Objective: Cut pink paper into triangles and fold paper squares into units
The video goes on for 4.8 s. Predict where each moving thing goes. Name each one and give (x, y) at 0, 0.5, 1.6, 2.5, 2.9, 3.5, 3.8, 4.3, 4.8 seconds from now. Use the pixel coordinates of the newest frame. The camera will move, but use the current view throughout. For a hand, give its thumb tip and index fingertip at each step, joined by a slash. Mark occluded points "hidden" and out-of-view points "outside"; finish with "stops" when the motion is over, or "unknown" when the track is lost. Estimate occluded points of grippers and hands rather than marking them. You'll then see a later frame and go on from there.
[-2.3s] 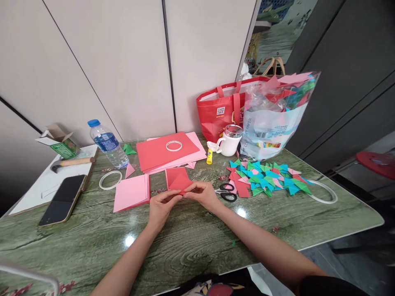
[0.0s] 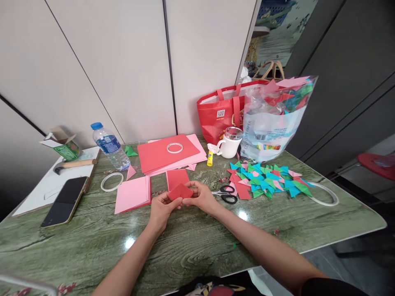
left hand: (184, 199)/(181, 198) (184, 199)/(184, 196) (182, 197)/(182, 196) (181, 196)/(179, 192) (179, 193)/(181, 193) (180, 195)/(176, 187) (179, 194)/(176, 192) (175, 189)/(180, 193) (183, 198)/(184, 194)
right hand: (183, 203)/(184, 190) (184, 199)/(183, 191) (183, 201)/(182, 199) (185, 194)/(188, 192) (181, 205)/(180, 188) (184, 192)/(186, 200) (187, 196)/(187, 194) (187, 198)/(181, 196) (185, 193)/(186, 193)

